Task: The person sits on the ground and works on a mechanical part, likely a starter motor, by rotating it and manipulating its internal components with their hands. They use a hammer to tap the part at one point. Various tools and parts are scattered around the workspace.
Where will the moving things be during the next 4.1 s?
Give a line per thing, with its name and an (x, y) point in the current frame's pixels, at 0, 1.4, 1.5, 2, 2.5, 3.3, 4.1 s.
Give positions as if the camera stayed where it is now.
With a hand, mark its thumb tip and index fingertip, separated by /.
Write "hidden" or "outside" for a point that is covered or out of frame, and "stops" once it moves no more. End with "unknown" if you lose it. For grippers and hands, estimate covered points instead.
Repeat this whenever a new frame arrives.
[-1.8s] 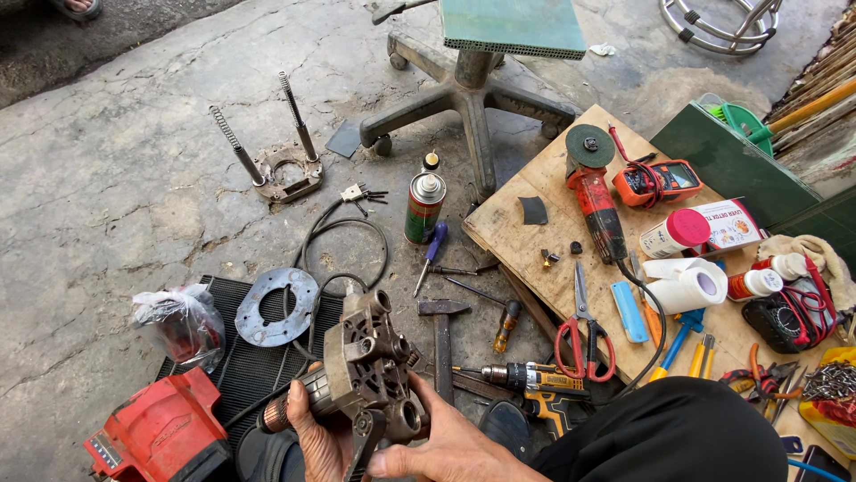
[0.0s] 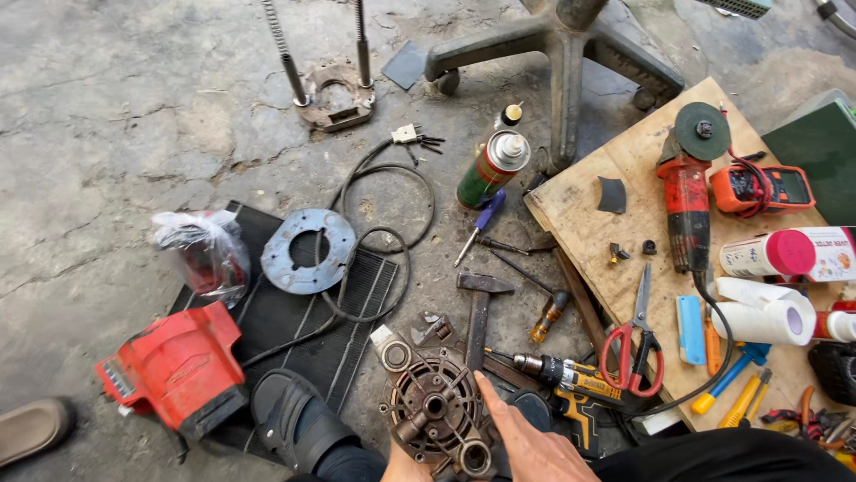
motor armature with metal housing: (435, 406) (449, 392) (456, 401) (443, 408) (399, 402) (385, 399) (388, 399)
right hand: outside/(477, 373) (523, 380)/(506, 466) (529, 374)/(511, 470) (515, 379)/(484, 468) (504, 367)/(478, 427) (460, 419)/(458, 380) (458, 415)/(461, 397)

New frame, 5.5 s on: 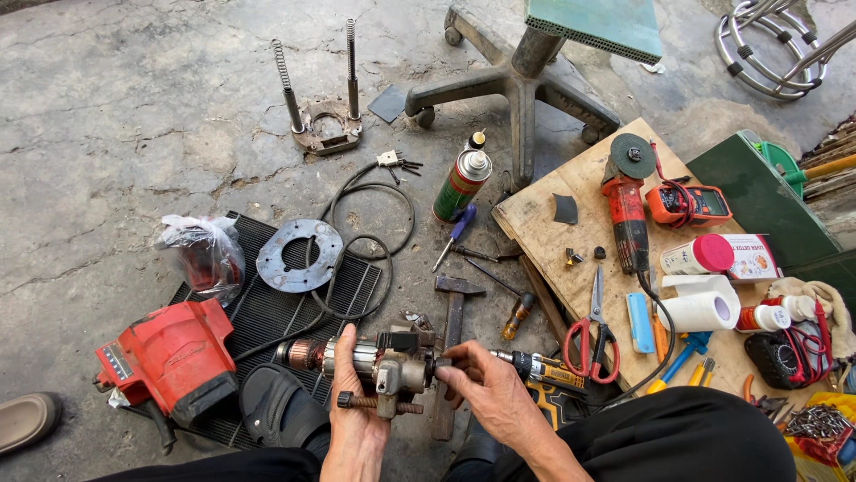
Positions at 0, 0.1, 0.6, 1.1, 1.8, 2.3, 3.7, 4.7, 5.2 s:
left hand: (346, 335)/(362, 346) (345, 335)/(362, 347) (348, 334)/(363, 344) (347, 334)/(370, 349) (347, 333)/(367, 346) (347, 332)/(369, 349) (351, 335)/(367, 348) (353, 333)/(382, 349) (353, 333)/(378, 346)

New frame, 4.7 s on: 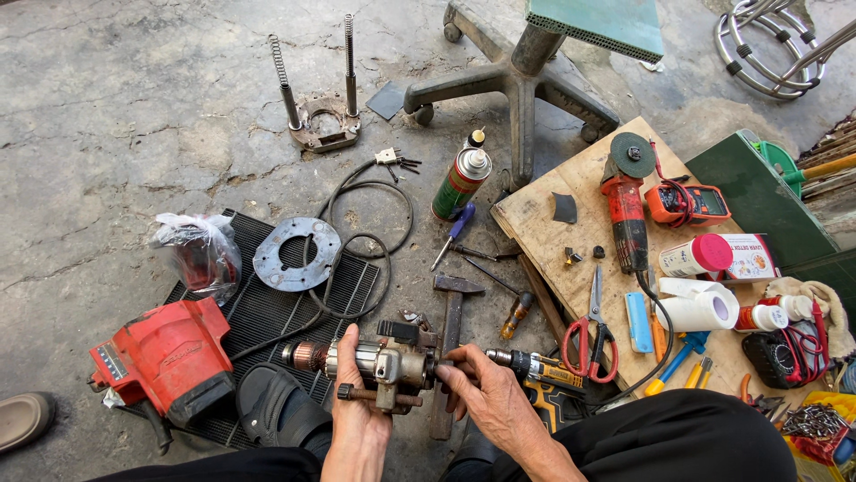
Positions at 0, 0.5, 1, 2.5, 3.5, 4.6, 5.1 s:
right hand: (443, 377)/(444, 379) (442, 391)/(445, 375) (443, 392)/(444, 376) (448, 365)/(456, 406) (450, 378)/(452, 357) (461, 362)/(449, 352) (447, 353)/(441, 343)

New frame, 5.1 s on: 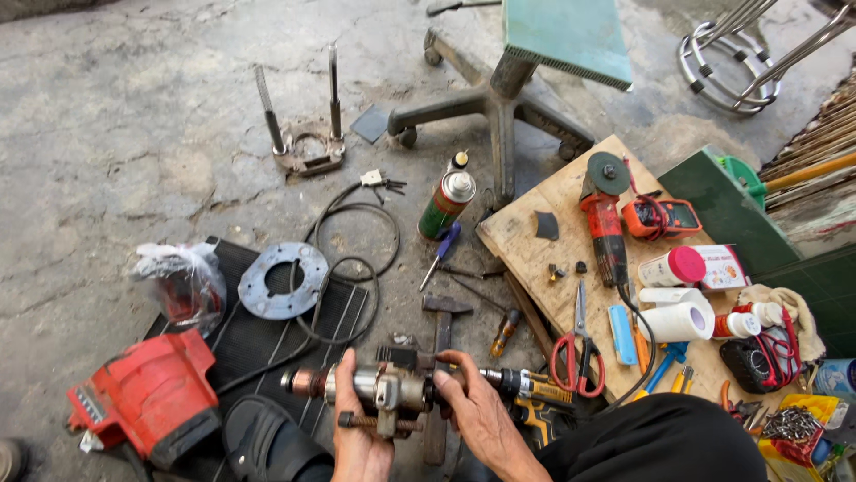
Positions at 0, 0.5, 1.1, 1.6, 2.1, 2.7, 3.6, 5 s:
motor armature with metal housing: (377, 390) (354, 387) (353, 373) (362, 379) (355, 390) (340, 377) (320, 373) (338, 380)
adjustable metal wrench: hidden hidden (441, 355) (441, 355) (441, 355) (444, 358) (436, 310) (431, 387)
left hand: (346, 359)/(378, 371) (333, 365)/(374, 379) (323, 356)/(347, 362) (330, 386)/(343, 371) (329, 410)/(352, 388) (307, 363)/(318, 369) (278, 357)/(320, 354) (309, 364)/(313, 386)
right hand: (440, 380)/(434, 368) (415, 364)/(411, 363) (461, 288)/(465, 272) (446, 339)/(445, 346) (444, 377)/(447, 372) (450, 377)/(450, 370) (422, 325)/(425, 317) (414, 387)/(429, 381)

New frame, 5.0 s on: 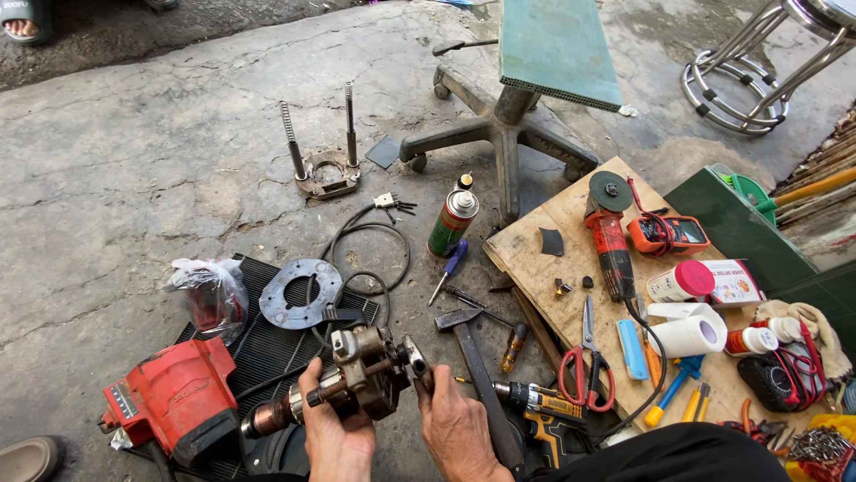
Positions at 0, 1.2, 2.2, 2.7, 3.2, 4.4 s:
motor armature with metal housing: (345, 382) (322, 364) (378, 385) (347, 377) (329, 373) (340, 374)
adjustable metal wrench: (428, 382) (415, 376) (458, 370) (433, 390) (420, 390) (469, 350)
left hand: (318, 365)/(323, 388) (280, 350)/(299, 343) (348, 364)/(370, 364) (317, 362)/(341, 354) (293, 353)/(310, 356) (302, 358)/(324, 360)
right hand: (419, 394)/(434, 388) (401, 396)/(405, 384) (462, 349)/(438, 327) (437, 422)/(432, 399) (423, 420)/(411, 404) (413, 347)/(411, 372)

